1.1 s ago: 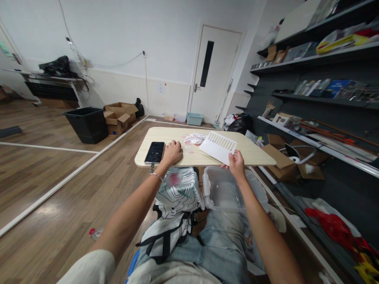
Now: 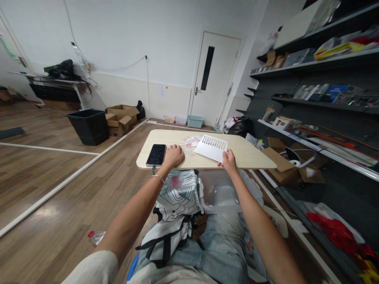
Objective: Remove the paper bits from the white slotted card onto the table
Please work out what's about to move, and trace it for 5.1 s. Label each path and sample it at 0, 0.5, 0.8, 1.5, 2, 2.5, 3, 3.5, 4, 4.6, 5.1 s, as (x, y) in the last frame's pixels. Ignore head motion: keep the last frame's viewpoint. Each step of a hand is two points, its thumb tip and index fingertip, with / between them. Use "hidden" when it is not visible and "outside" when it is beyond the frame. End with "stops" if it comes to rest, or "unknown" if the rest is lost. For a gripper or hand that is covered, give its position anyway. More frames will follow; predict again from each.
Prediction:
left hand: (182, 151)/(180, 150) (182, 151)/(180, 151) (182, 151)/(181, 151) (165, 152)/(164, 145) (166, 147)/(164, 144) (153, 154)/(155, 149) (154, 155)/(154, 145) (153, 157)/(154, 148) stops

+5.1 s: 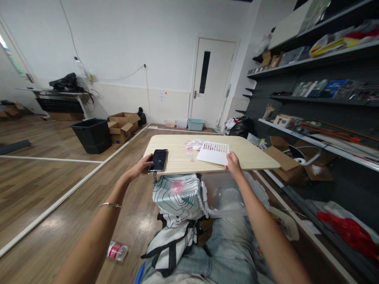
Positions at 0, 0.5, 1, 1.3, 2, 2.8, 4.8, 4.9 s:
left hand: (154, 161)/(156, 154) (154, 162)/(156, 154) (154, 163)/(155, 154) (154, 163)/(155, 154) (154, 161)/(156, 155) (156, 160)/(155, 154) (183, 160)/(185, 158) (183, 159)/(184, 156)

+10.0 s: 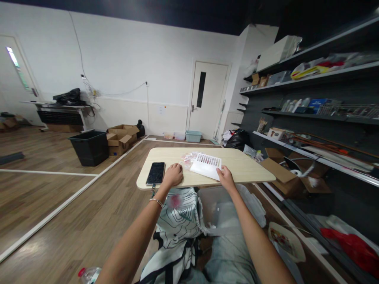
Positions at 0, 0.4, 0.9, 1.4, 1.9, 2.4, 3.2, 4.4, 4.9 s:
white slotted card: (207, 166) (205, 167) (205, 168) (203, 169) (202, 170) stops

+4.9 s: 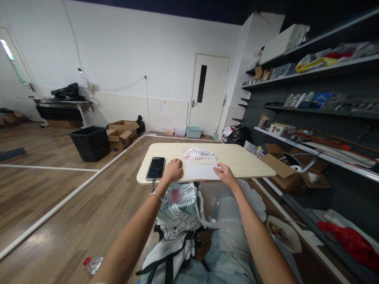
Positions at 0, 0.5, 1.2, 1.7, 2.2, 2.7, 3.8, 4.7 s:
white slotted card: (201, 167) (201, 167) (207, 163) (208, 161) (211, 159) (206, 163) stops
right hand: (212, 168)/(215, 168) (213, 168)/(215, 168) (217, 164)/(218, 165) (219, 163)/(220, 164) (222, 161)/(222, 162) (217, 163)/(218, 164) stops

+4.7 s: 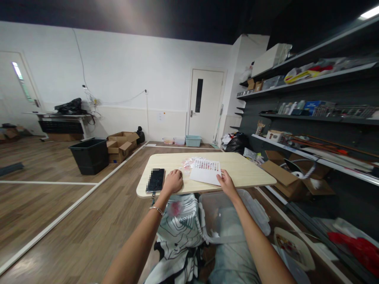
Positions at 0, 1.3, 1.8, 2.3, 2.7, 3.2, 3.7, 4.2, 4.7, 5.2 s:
white slotted card: (205, 171) (203, 174) (203, 175) (202, 177) (204, 179) (207, 172) (206, 173) stops
right hand: (215, 174)/(217, 171) (214, 177)/(211, 175) (214, 178)/(211, 176) (214, 179)/(212, 179) (215, 179)/(213, 178) (219, 174)/(217, 172) (216, 176)/(214, 173) stops

